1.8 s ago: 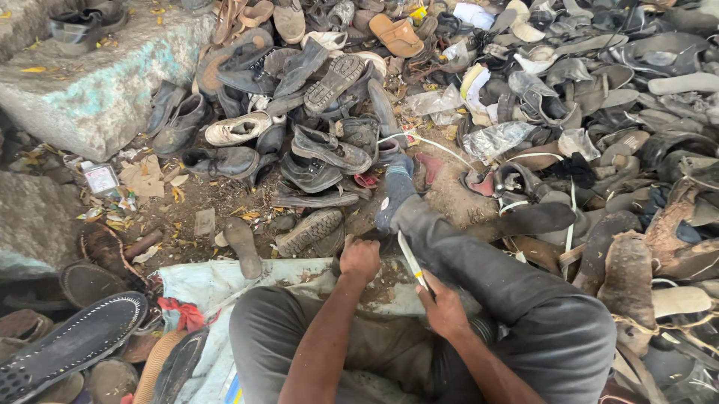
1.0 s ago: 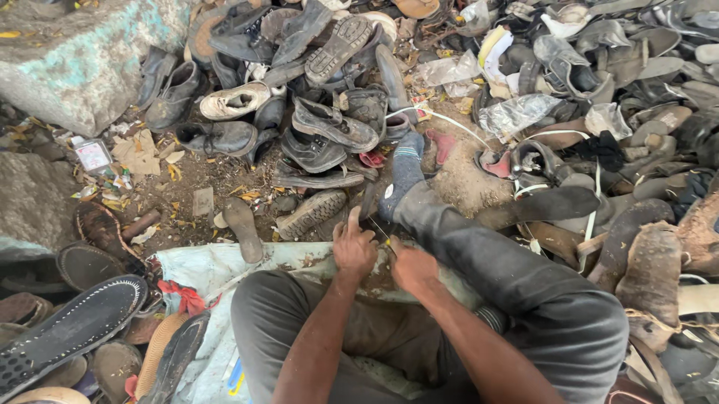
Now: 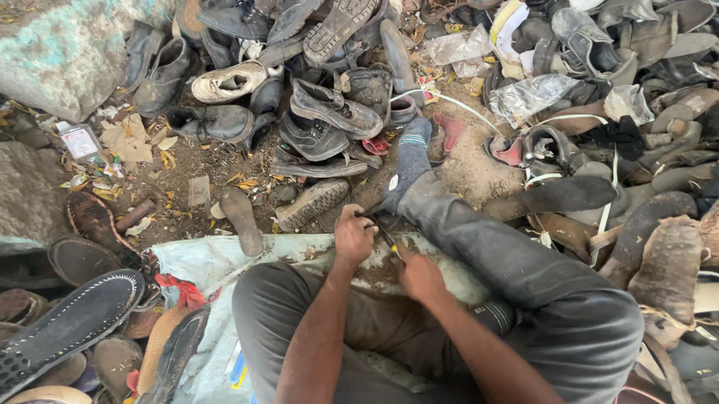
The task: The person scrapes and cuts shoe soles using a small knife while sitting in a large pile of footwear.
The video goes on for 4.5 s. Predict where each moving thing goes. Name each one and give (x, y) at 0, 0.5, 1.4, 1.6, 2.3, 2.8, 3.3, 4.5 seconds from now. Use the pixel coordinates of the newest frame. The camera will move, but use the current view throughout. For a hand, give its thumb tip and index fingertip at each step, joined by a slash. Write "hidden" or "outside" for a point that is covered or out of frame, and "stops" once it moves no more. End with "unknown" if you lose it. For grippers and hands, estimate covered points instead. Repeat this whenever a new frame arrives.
small knife with yellow band: (393, 248) (379, 250) (371, 271) (384, 267) (408, 258) (411, 271) (402, 260) (401, 272)
worn dark shoe: (377, 215) (380, 217) (373, 227) (380, 229) (391, 221) (393, 221) (403, 215) (401, 214)
left hand: (376, 228)/(372, 225) (373, 224)/(368, 222) (367, 243)/(359, 235) (379, 247)/(373, 246) (407, 240)/(404, 234) (403, 235)/(396, 230) (403, 230)/(398, 229) (382, 232)/(391, 225)
right hand: (399, 263)/(399, 245) (380, 263)/(381, 259) (371, 284)/(373, 271) (382, 278)/(384, 267) (405, 267)/(408, 256) (410, 280)/(411, 272) (402, 277)/(404, 271) (399, 286)/(403, 275)

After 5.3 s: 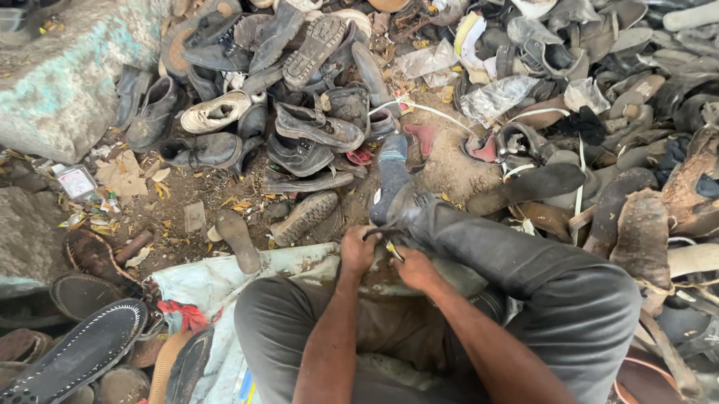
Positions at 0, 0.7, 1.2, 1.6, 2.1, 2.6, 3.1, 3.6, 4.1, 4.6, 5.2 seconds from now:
small knife with yellow band: (391, 248) (393, 279) (387, 290) (391, 278) (394, 280) (393, 299) (392, 298) (389, 257) (390, 269) (400, 278) (416, 279)
worn dark shoe: (402, 219) (365, 224) (360, 228) (358, 235) (356, 225) (368, 232) (375, 240) (342, 233) (333, 242) (328, 260) (318, 282)
left hand: (380, 232)/(376, 227) (375, 230)/(369, 227) (367, 229)/(361, 223) (375, 259)/(366, 252) (377, 242)/(369, 239) (379, 243)/(376, 240) (373, 240)/(378, 238) (361, 252)/(353, 255) (358, 261)/(352, 262) (364, 269)/(358, 277) (353, 287)/(335, 286)
right hand: (390, 260)/(392, 255) (396, 290)/(394, 278) (390, 305)/(389, 291) (391, 287)/(390, 271) (398, 290)/(397, 283) (393, 310)/(394, 301) (389, 316)/(396, 304) (397, 271)/(394, 250) (403, 277)/(392, 263) (410, 282)/(404, 278) (424, 291)/(418, 272)

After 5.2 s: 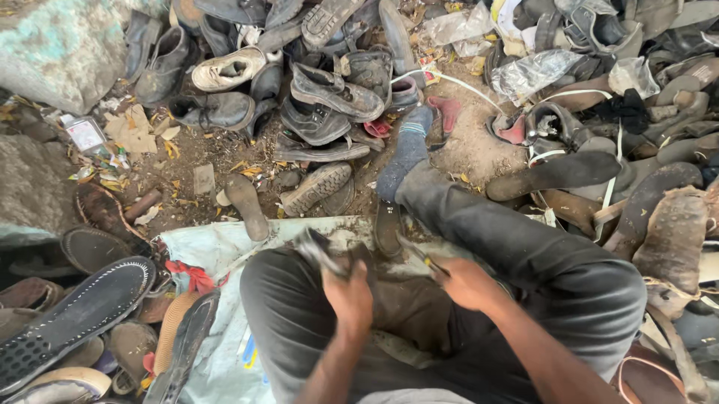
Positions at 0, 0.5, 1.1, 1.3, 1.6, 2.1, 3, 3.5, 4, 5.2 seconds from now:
small knife with yellow band: (425, 259) (401, 237) (400, 264) (399, 259) (392, 257) (385, 250) (404, 231) (408, 224) (413, 233) (415, 228)
worn dark shoe: (325, 254) (347, 191) (351, 188) (347, 187) (345, 183) (316, 184) hidden hidden hidden hidden
dark brown shoe sole: (388, 228) (388, 228) (388, 228) (388, 228) (388, 228) (388, 228) (373, 221) (83, 262) hidden hidden
dusty brown shoe with treaded sole: (316, 189) (316, 189) (316, 189) (316, 189) (316, 189) (316, 189) (316, 189) (316, 189) (320, 185) (351, 218)
left hand: (360, 262)/(342, 259) (373, 218)/(359, 219) (361, 222)/(355, 214) (359, 215)/(351, 212) (354, 212)/(347, 209) (323, 196)/(312, 191) (371, 225)/(372, 234) (115, 294)/(121, 285) (310, 197)/(301, 182) (347, 239)/(334, 228)
right hand: (432, 272)/(427, 252) (409, 252)/(405, 238) (407, 276)/(402, 256) (404, 272)/(402, 251) (400, 272)/(397, 248) (392, 266)/(391, 246) (407, 247)/(409, 225) (413, 244)/(416, 224) (417, 252)/(420, 230) (419, 247)/(423, 226)

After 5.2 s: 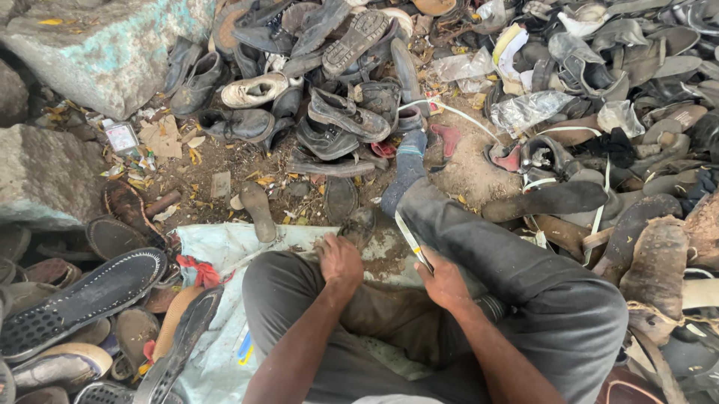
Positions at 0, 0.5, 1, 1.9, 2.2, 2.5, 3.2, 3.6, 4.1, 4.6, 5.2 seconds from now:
small knife with yellow band: (413, 246) (414, 247) (406, 251) (391, 243) (386, 243) (388, 249) (386, 256) (386, 251) (378, 260) (387, 284) (403, 272)
dusty brown shoe with treaded sole: (354, 232) (364, 218) (371, 209) (366, 224) (363, 225) (365, 223) (376, 225) (375, 222) (376, 226) (389, 235) (397, 230)
left hand: (348, 254)/(336, 242) (353, 227)/(345, 221) (370, 220)/(367, 212) (367, 237)/(368, 238) (365, 241)/(367, 241) (367, 241)/(368, 243) (365, 238)/(364, 234) (362, 236)/(360, 232) (367, 237)/(364, 231) (389, 243)/(386, 239) (410, 250)/(410, 242)
right hand: (417, 265)/(421, 245) (417, 266)/(422, 246) (411, 271)/(414, 252) (404, 261)/(400, 237) (403, 276)/(396, 242) (406, 277)/(403, 249) (402, 285)/(398, 252) (386, 262)/(385, 257) (379, 266)/(377, 264) (383, 291)/(385, 290) (398, 280)/(398, 276)

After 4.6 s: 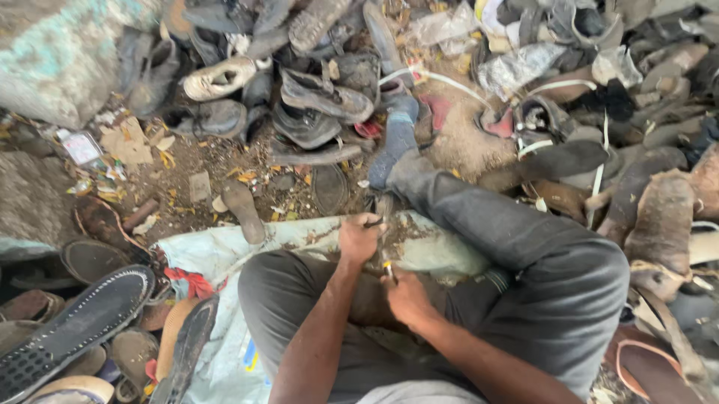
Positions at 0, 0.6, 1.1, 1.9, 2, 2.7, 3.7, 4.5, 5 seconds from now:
small knife with yellow band: (388, 267) (402, 253) (396, 269) (404, 266) (417, 270) (403, 235) (388, 238) (383, 238) (386, 256)
dusty brown shoe with treaded sole: (384, 217) (392, 211) (396, 223) (393, 219) (382, 214) (365, 217) (371, 217) (365, 211) (366, 210)
left hand: (385, 225)/(382, 222) (407, 231)/(407, 222) (403, 215)/(401, 212) (387, 240)/(389, 236) (395, 245)/(397, 241) (386, 209)/(386, 204) (372, 204)/(364, 200) (369, 203)/(361, 201) (369, 194)/(368, 201)
right hand: (384, 275)/(386, 273) (399, 262)/(397, 258) (390, 275)/(391, 270) (405, 280)/(403, 286) (414, 282)/(418, 269) (405, 246)/(404, 236) (387, 249)/(390, 243) (385, 248)/(387, 245) (387, 264)/(387, 265)

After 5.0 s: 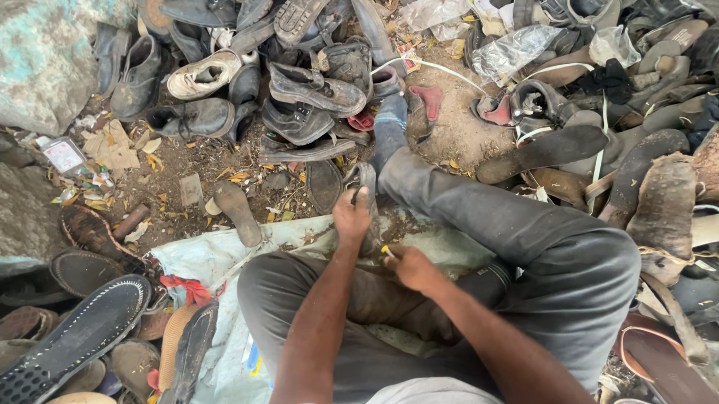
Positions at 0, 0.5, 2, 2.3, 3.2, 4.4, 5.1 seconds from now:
small knife with yellow band: (385, 250) (398, 275) (386, 253) (371, 213) (367, 219) (396, 266) (383, 246)
dusty brown shoe with treaded sole: (363, 204) (367, 203) (328, 215) (325, 212) (325, 215) (276, 223) (326, 213)
left hand: (366, 188)/(364, 196) (356, 183)/(358, 189) (325, 224)/(317, 202) (345, 202)/(331, 197) (342, 205)/(337, 204) (262, 202)/(258, 205) (355, 194)/(343, 199)
right hand: (387, 259)/(387, 259) (402, 292)/(401, 281) (389, 269)/(392, 245) (376, 223)/(374, 205) (373, 227)/(369, 220) (409, 280)/(401, 265) (395, 259)/(394, 255)

